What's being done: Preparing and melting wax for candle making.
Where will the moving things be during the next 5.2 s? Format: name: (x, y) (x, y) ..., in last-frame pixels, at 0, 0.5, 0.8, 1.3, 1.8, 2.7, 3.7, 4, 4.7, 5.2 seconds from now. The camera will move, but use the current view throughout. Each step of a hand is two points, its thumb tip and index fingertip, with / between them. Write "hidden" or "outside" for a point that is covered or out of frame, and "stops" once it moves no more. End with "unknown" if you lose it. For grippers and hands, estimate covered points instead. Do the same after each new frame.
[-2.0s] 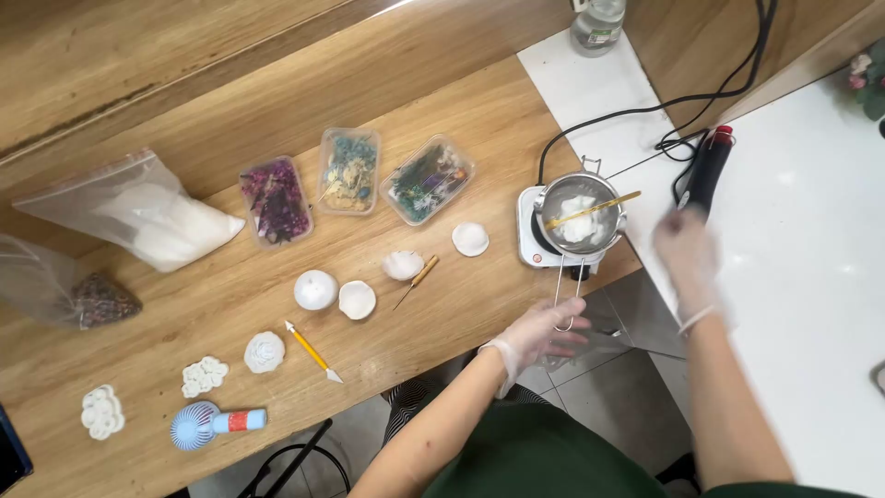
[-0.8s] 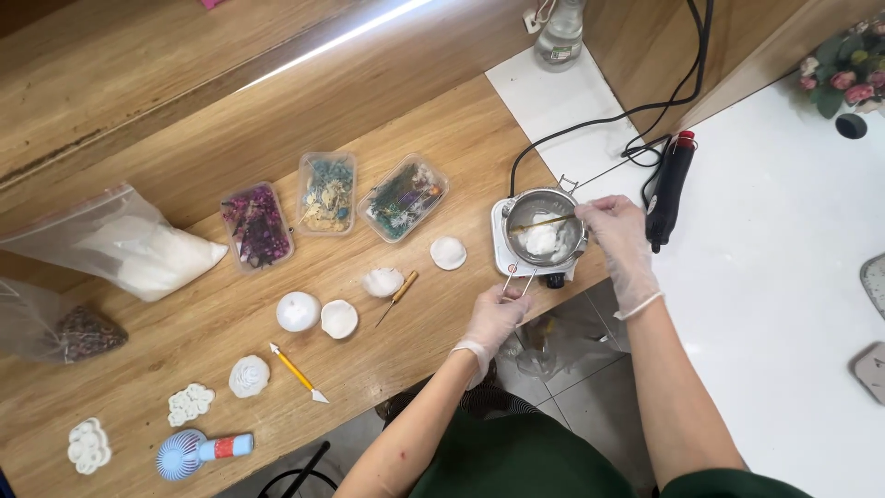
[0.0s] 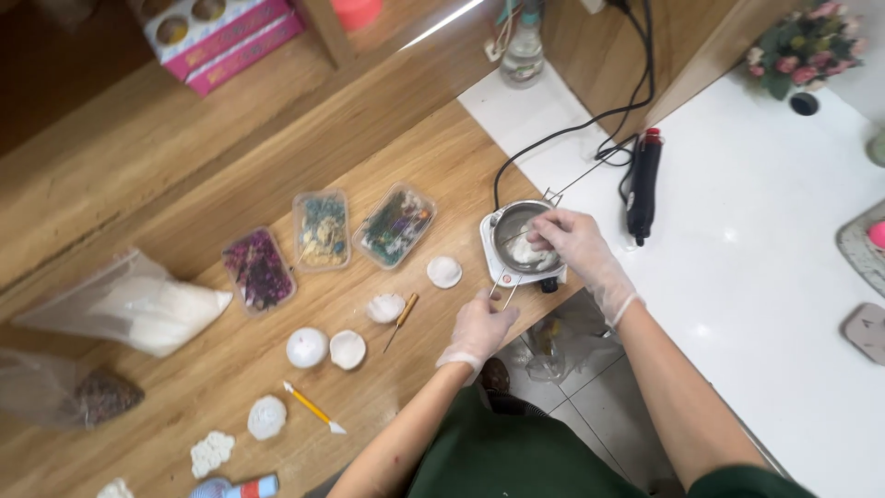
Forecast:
small gold spoon: (530, 231) (541, 270) (549, 253) (555, 236) (541, 267) (540, 272) (528, 271) (524, 248) (529, 271) (520, 267)
left hand: (517, 310)/(499, 303) (490, 309)/(482, 279) (488, 308)/(481, 276) (484, 305)/(477, 272) (483, 305)/(477, 273) (484, 303)/(477, 273) (484, 305)/(477, 273) (481, 305)/(474, 273) (486, 306)/(477, 273) (338, 375)/(333, 379)
right hand: (538, 222)/(530, 226) (551, 287)/(545, 275) (558, 261)/(552, 258) (571, 229)/(568, 231) (564, 254)/(554, 259) (576, 256)/(565, 270) (542, 273)/(535, 271) (543, 254)/(539, 249) (543, 275)/(545, 266) (543, 267)/(536, 263)

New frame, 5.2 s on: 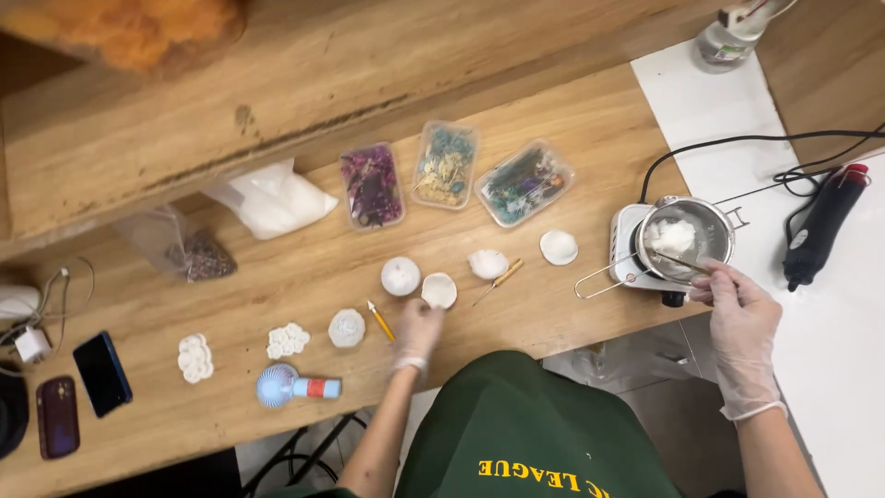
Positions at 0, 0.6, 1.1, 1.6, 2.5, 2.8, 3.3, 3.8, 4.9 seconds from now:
small gold spoon: (683, 263) (705, 269) (698, 258) (715, 265) (709, 245) (709, 265) (693, 270) (742, 258) (690, 271)
white round cup-shaped mold: (438, 290) (446, 292) (552, 270) (611, 258) (582, 286) (584, 289) (583, 282) (658, 237) (632, 225)
left hand: (441, 306)/(430, 307) (437, 293)/(431, 301) (557, 261)/(568, 246) (606, 225)/(618, 230) (599, 268)/(596, 286) (601, 271)/(597, 288) (595, 259)/(592, 275) (646, 202)/(653, 217) (612, 201)/(617, 211)
right hand: (716, 272)/(704, 264) (747, 280)/(733, 273) (749, 267)/(728, 263) (753, 280)/(734, 271) (744, 258)/(730, 250) (729, 274)/(719, 264) (733, 282)/(720, 280) (812, 291)/(796, 282) (737, 291)/(726, 287)

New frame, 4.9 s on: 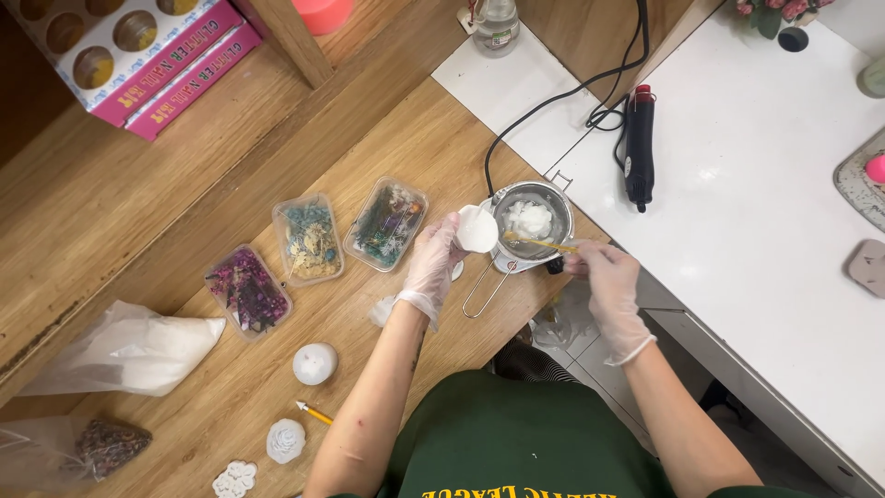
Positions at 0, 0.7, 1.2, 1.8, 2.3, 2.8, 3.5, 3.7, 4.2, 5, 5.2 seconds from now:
small gold spoon: (545, 243) (547, 234) (570, 226) (558, 234) (556, 235) (582, 219) (564, 230) (548, 227) (562, 221) (560, 227) (579, 223)
white round cup-shaped mold: (476, 228) (512, 226) (495, 223) (481, 223) (514, 227) (496, 223) (480, 220) (507, 218) (517, 212) (519, 204) (508, 209)
left hand: (451, 214)/(464, 218) (485, 208)/(497, 215) (471, 206)/(481, 212) (456, 210)/(468, 213) (487, 207)/(508, 214) (468, 210)/(486, 210) (453, 214)/(469, 209) (478, 212)/(497, 205) (486, 211)/(504, 200) (501, 204)/(504, 195) (498, 204)/(499, 197)
right hand: (586, 246)/(577, 245) (595, 232)/(585, 230) (616, 228)/(608, 224) (606, 243)/(598, 241) (604, 234)/(596, 231) (632, 223)/(623, 222) (614, 244)/(606, 239) (597, 237)/(589, 231) (608, 227)/(601, 220) (615, 231)/(605, 228) (629, 228)/(620, 227)

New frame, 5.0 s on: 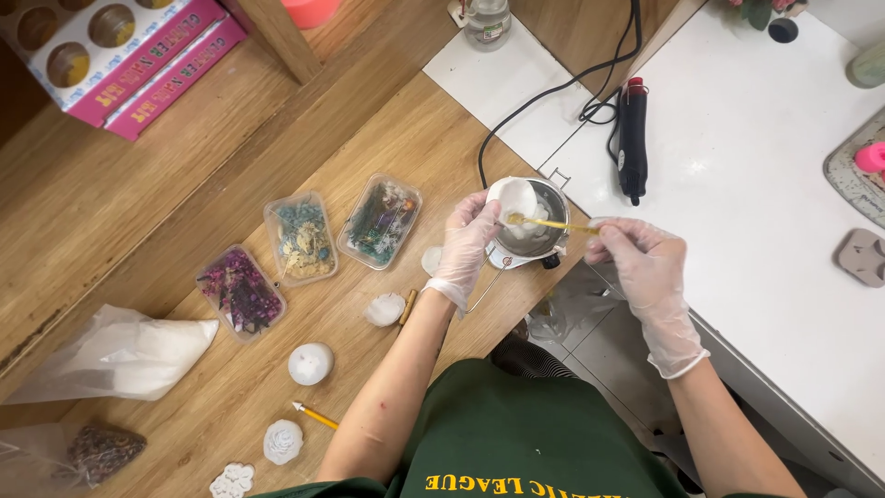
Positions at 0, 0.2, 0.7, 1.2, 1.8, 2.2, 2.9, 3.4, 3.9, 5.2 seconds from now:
small gold spoon: (553, 224) (572, 220) (541, 245) (557, 227) (568, 234) (566, 236) (562, 230) (569, 225) (546, 248) (571, 220)
white round cup-shaped mold: (512, 202) (501, 207) (481, 218) (505, 217) (511, 209) (495, 218) (490, 224) (502, 225) (496, 221) (507, 211)
left hand: (493, 202)/(497, 193) (491, 201)/(492, 194) (462, 204)/(466, 209) (487, 204)/(494, 206) (501, 201)/(504, 195) (485, 201)/(485, 207) (466, 207)/(476, 212) (481, 204)/(487, 201) (483, 209)/(488, 197) (486, 200)/(498, 189)
right hand: (608, 227)/(598, 225) (621, 224)/(613, 223) (581, 248)/(571, 246) (606, 233)/(596, 231) (618, 242)/(609, 238) (604, 242)/(593, 237) (610, 244)/(600, 240) (614, 235)/(604, 233) (578, 249)/(569, 248) (620, 231)/(610, 227)

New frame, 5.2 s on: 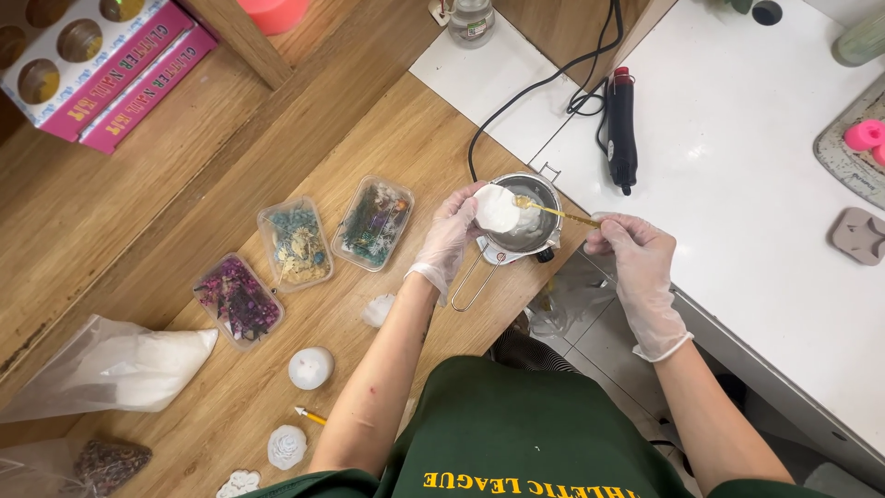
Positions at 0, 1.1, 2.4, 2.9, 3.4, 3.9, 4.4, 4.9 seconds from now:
small gold spoon: (559, 213) (546, 234) (549, 215) (547, 232) (542, 231) (553, 223) (550, 223) (538, 240)
white round cup-shaped mold: (495, 208) (487, 207) (496, 217) (480, 217) (476, 213) (499, 219) (495, 215) (482, 208)
left hand: (473, 198)/(485, 186) (484, 201)/(478, 190) (481, 192)/(494, 197) (468, 192)/(467, 195) (455, 194)/(468, 193) (489, 190)/(499, 199) (490, 183)/(500, 194) (471, 183)/(479, 183)
right hand: (608, 222)/(598, 219) (582, 237)/(576, 233) (595, 217)/(588, 215) (580, 237)/(571, 232) (581, 240)/(574, 238) (601, 228)/(593, 224) (600, 227)/(591, 224) (566, 244)/(564, 239)

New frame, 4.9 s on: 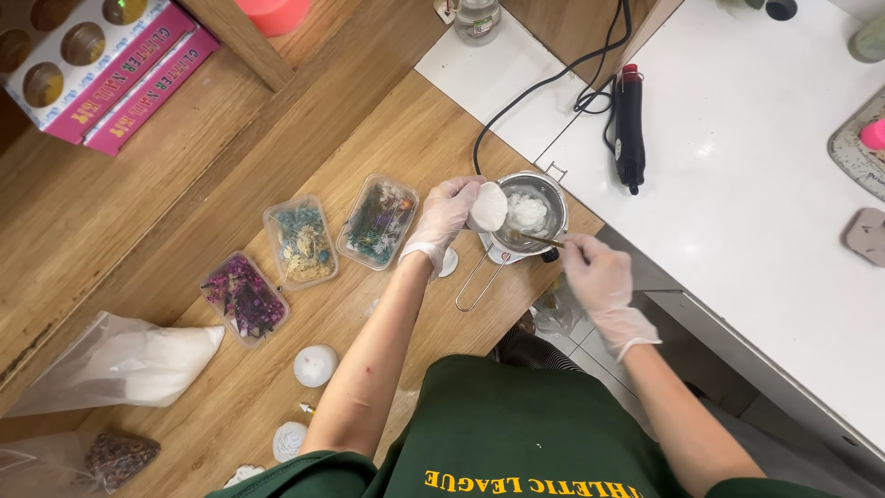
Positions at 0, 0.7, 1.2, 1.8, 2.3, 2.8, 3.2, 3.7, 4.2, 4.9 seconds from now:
small gold spoon: (542, 239) (550, 215) (548, 220) (548, 219) (553, 221) (534, 238) (556, 213) (552, 226) stops
white round cup-shaped mold: (487, 206) (501, 223) (503, 230) (498, 230) (498, 229) (471, 218) (482, 225) (496, 225) (499, 215) (494, 208)
left hand: (476, 182)/(483, 181) (491, 189)/(499, 202) (499, 193)/(506, 211) (492, 184)/(504, 209) (494, 182)/(500, 210) (458, 187)/(467, 201) (475, 201)/(483, 209) (493, 196)/(498, 207) (499, 185)/(500, 189) (492, 181)/(496, 185)
right hand: (570, 244)/(568, 238) (597, 222)/(589, 217) (596, 226)/(589, 218) (599, 226)/(591, 218) (602, 224)/(595, 219) (563, 241)/(561, 236) (605, 222)/(595, 217) (602, 228)/(593, 226) (608, 225)/(599, 224) (607, 226)/(599, 223)

